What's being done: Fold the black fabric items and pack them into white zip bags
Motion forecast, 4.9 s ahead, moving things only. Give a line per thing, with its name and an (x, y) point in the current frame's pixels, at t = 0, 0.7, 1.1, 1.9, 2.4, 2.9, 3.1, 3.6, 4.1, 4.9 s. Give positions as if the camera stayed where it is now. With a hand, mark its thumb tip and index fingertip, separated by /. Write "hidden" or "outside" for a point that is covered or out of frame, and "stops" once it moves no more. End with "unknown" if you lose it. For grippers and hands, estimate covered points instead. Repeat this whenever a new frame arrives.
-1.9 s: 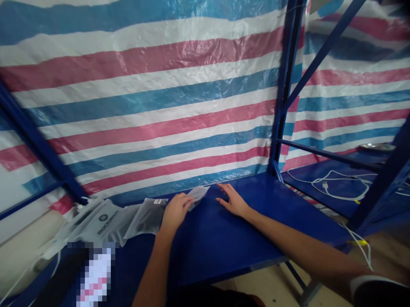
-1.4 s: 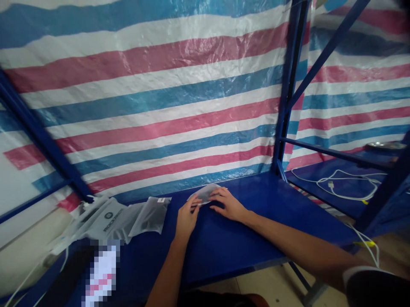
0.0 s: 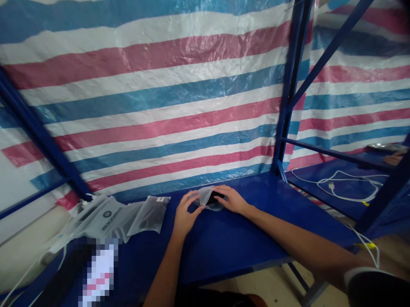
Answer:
frosted zip bag with label: (206, 198) (207, 203) (198, 211) (193, 216) (194, 217) (192, 218) (189, 217) (182, 218) (182, 218) (184, 233)
black fabric item: (214, 198) (220, 192) (227, 195) (220, 205) (220, 210) (218, 232) (223, 227) (244, 231) (238, 218) (243, 208)
left hand: (203, 205)/(199, 196) (198, 200)/(198, 211) (186, 204)/(182, 199) (197, 210)/(192, 202) (197, 211)/(191, 202) (195, 211)/(190, 203) (192, 209)/(188, 201) (227, 252)/(233, 242) (207, 198)/(204, 194) (186, 207)/(183, 198)
right hand: (215, 197)/(210, 192) (215, 195)/(213, 198) (226, 188)/(226, 183) (226, 190)/(222, 182) (221, 204)/(219, 193) (228, 212)/(222, 210) (246, 225)/(237, 211) (273, 221)/(270, 225) (231, 203)/(225, 194) (238, 208)/(231, 195)

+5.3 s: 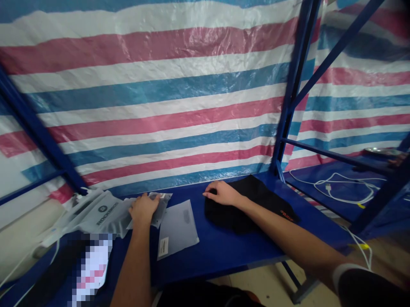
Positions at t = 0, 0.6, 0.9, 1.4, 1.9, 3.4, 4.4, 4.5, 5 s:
frosted zip bag with label: (177, 229) (182, 234) (191, 241) (191, 267) stops
frosted zip bag with label: (156, 209) (163, 201) (163, 201) (173, 202) (188, 193) (193, 232) (205, 246) stops
black fabric item: (250, 203) (259, 199) stops
black fabric item: hidden hidden hidden hidden hidden (217, 188) (203, 195) (203, 196) (197, 197)
left hand: (159, 194)/(147, 196) (188, 196)/(186, 185) (188, 197)/(191, 194) (199, 200)/(201, 199) (168, 196)/(171, 194) (174, 223)/(174, 236) (196, 203)/(186, 187) (192, 200)/(184, 187) (175, 212)/(179, 192)
right hand: (205, 195)/(206, 195) (200, 241)/(190, 233) (203, 232)/(201, 232) (205, 200)/(202, 202) (211, 191)/(208, 190) (219, 180)/(215, 181) (214, 184)/(204, 192) (215, 184)/(205, 191) (214, 186)/(209, 188)

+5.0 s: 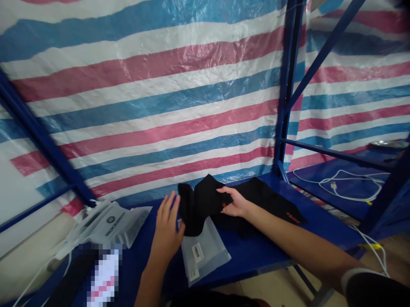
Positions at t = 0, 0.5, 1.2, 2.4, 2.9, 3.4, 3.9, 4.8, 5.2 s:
frosted zip bag with label: (135, 224) (135, 224) (135, 224) (133, 220) (166, 204) (194, 189) (194, 197) (188, 195) (191, 198)
black fabric item: (201, 203) (213, 218) (210, 215) (243, 204) stops
left hand: (180, 220)/(182, 199) (180, 237)/(190, 224) (178, 206)/(179, 202) (163, 200)/(156, 199) (168, 199)/(167, 194) (176, 193)/(180, 189) (190, 203)/(194, 199) (173, 198)/(176, 196) (182, 198)/(187, 196)
right hand: (217, 191)/(212, 193) (233, 224)/(225, 210) (226, 177)/(223, 174) (227, 175)/(226, 172) (203, 198)/(201, 194) (198, 200)/(197, 185) (200, 203)/(195, 188) (202, 193)/(199, 194) (199, 199)/(194, 194)

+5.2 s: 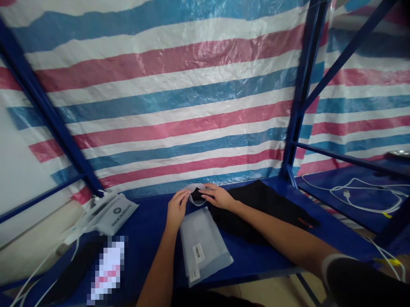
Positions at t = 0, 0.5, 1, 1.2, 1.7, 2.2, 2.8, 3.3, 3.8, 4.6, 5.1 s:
frosted zip bag with label: (196, 194) (200, 196) (179, 188) (184, 190) (188, 212) (199, 239) (201, 242) stops
black fabric item: (197, 195) (202, 199) (218, 172) (211, 195) (213, 225) (233, 228) (220, 206) (216, 190) (230, 202) (247, 210) (257, 191)
left hand: (188, 194)/(193, 192) (189, 193)/(191, 192) (168, 193)/(171, 195) (174, 194)/(173, 193) (175, 195)/(167, 191) (192, 239)/(186, 221) (212, 210)/(215, 201) (198, 186)/(199, 184) (197, 207)/(198, 201) (219, 221)/(221, 214) (217, 161)/(218, 164)
right hand: (205, 197)/(199, 191) (202, 195)/(199, 190) (221, 172)/(217, 172) (214, 186)/(208, 186) (214, 215)/(209, 211) (233, 218)/(227, 215) (220, 185)/(215, 200) (234, 174)/(224, 187) (255, 187)/(250, 178) (277, 204)/(273, 204) (298, 130)/(297, 132)

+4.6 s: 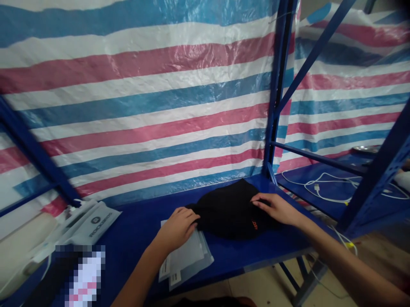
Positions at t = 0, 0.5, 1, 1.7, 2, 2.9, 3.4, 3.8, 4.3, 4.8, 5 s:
frosted zip bag with logo: (97, 224) (97, 224) (97, 224) (97, 220) (110, 220) (173, 202) (172, 199) (175, 201) (172, 200) (154, 196) (152, 193)
black fabric item: (227, 211) (227, 195) (225, 217) stops
black fabric item: hidden hidden hidden hidden hidden hidden hidden (179, 198) (182, 196) (181, 186) (174, 199)
left hand: (199, 224)/(201, 217) (193, 166)/(195, 168) (196, 201)/(188, 203) (98, 218)/(92, 221) (115, 212)/(109, 218) (175, 206)/(173, 200) (156, 203)/(155, 202) (164, 203)/(163, 199) (161, 201)/(164, 208) (145, 202)/(152, 203) (147, 200)/(154, 197)
right hand: (253, 203)/(250, 203) (267, 134)/(267, 135) (235, 172)/(234, 169) (187, 204)/(188, 204) (185, 201)/(187, 203) (175, 207)/(173, 206) (189, 187)/(187, 188) (184, 198)/(177, 194) (173, 201)/(175, 197) (184, 183)/(181, 185) (178, 198)/(176, 194)

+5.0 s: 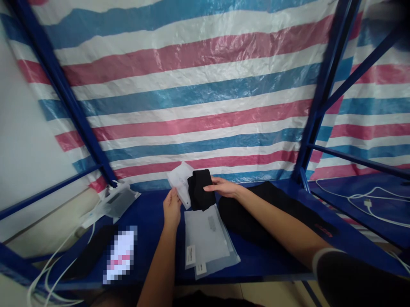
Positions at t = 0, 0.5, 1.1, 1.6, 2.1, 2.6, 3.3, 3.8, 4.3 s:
frosted zip bag with logo: (181, 182) (182, 189) (183, 195) (201, 214) (203, 229) (208, 237) stops
black fabric item: (201, 189) (205, 197) (207, 203) (208, 180) (212, 170) (207, 191) (229, 192) (249, 199) (255, 196)
left hand: (176, 187)/(181, 186) (173, 188)/(174, 186) (165, 189)/(169, 188) (181, 189)/(183, 194) (190, 200)/(188, 209) (207, 196)/(207, 179) (207, 186)/(209, 181) (221, 201)/(218, 188) (230, 197)/(224, 188)
right hand: (206, 189)/(203, 185) (212, 199)/(209, 196) (215, 202)/(212, 200) (213, 176)/(210, 180) (216, 167)/(212, 170) (206, 178)/(205, 186) (241, 179)/(232, 185) (294, 167)/(277, 170) (287, 180)/(284, 187)

